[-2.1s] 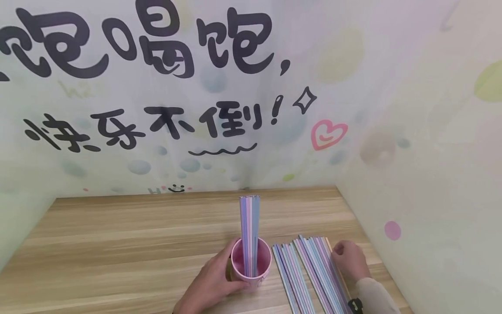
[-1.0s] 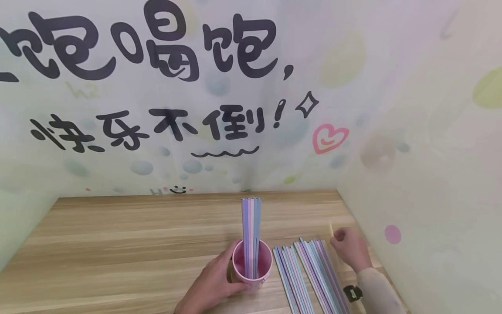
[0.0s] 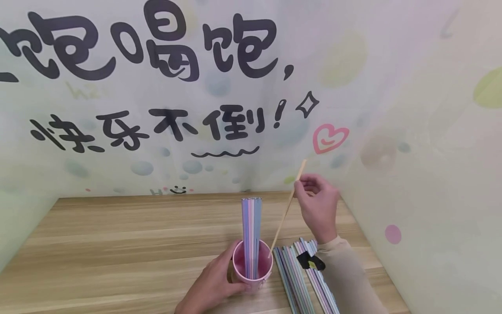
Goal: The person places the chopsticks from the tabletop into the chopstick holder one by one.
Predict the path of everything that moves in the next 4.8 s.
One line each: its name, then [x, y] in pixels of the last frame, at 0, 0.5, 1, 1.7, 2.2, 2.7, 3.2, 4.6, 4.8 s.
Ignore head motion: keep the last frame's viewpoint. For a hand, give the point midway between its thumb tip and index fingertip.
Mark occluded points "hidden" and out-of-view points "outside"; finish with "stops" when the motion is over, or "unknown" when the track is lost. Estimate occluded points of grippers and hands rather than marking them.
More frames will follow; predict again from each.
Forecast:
yellow chopstick: [287, 208] [268, 227] [260, 240] stops
orange chopstick: [338, 279] [338, 279] [338, 279] [338, 279] [338, 279] [338, 279] [337, 278] [324, 235] [314, 226]
right hand: [295, 181] [272, 202] [260, 221] [290, 225] [316, 242] [331, 249] [331, 254] [322, 212] [316, 198]

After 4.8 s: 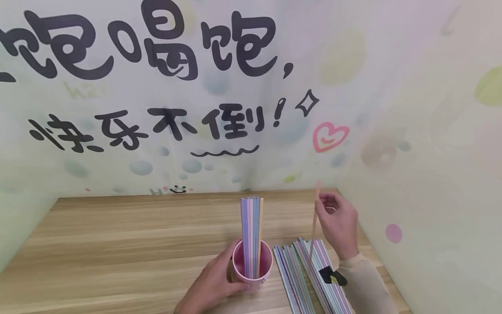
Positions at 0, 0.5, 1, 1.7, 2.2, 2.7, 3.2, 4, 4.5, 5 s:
orange chopstick: [314, 225] [298, 199] [271, 221] [260, 236] stops
right hand: [316, 198] [303, 182] [275, 196] [261, 217] [284, 222] [310, 233] [324, 245] [328, 255] [328, 257] [328, 247]

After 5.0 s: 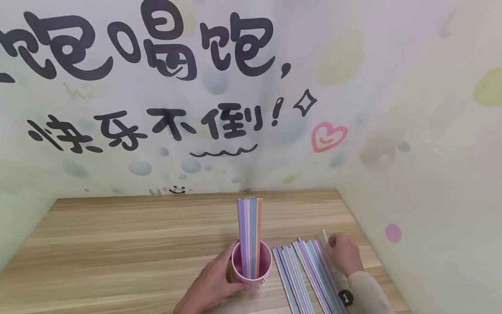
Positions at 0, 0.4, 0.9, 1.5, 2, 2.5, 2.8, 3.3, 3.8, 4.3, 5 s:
pale green chopstick: [335, 268] [319, 243] [304, 203] [271, 222] [262, 233] stops
right hand: [327, 245] [316, 220] [308, 183] [279, 187] [262, 213] [265, 214] [276, 218] [299, 232] [318, 242] [325, 252] [325, 254]

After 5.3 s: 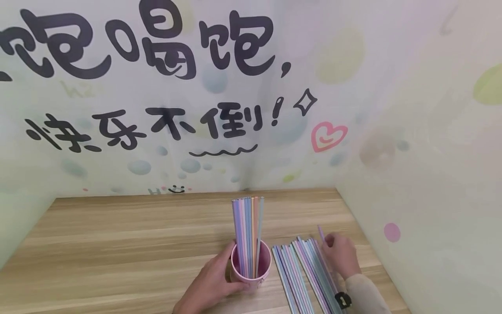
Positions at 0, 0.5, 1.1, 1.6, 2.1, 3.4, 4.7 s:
purple chopstick: [330, 264] [311, 226] [291, 202] [267, 222] [262, 235] stops
right hand: [322, 243] [312, 206] [295, 181] [270, 197] [263, 215] [311, 235] [323, 254]

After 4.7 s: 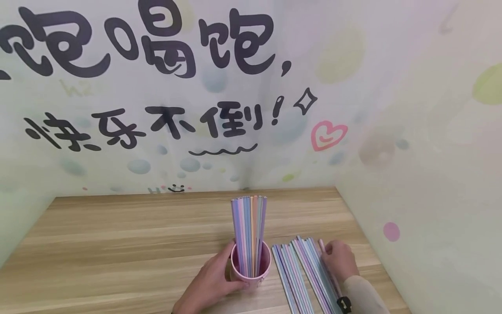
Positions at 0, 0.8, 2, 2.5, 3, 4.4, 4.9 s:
pink chopstick: [333, 277] [302, 251] [270, 228] [263, 237] stops
right hand: [323, 253] [302, 212] [276, 198] [265, 216] [273, 214] [319, 249] [319, 253]

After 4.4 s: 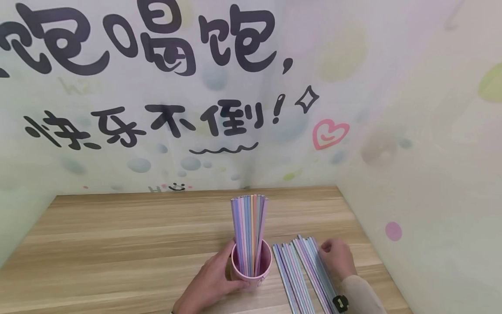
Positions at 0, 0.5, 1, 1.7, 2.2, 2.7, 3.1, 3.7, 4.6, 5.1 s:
purple chopstick: [327, 275] [330, 275] [333, 264] [310, 213] [273, 223] [264, 236] stops
right hand: [320, 248] [320, 253] [324, 239] [317, 188] [282, 193] [266, 216] [274, 214] [300, 225] [320, 253] [321, 256]

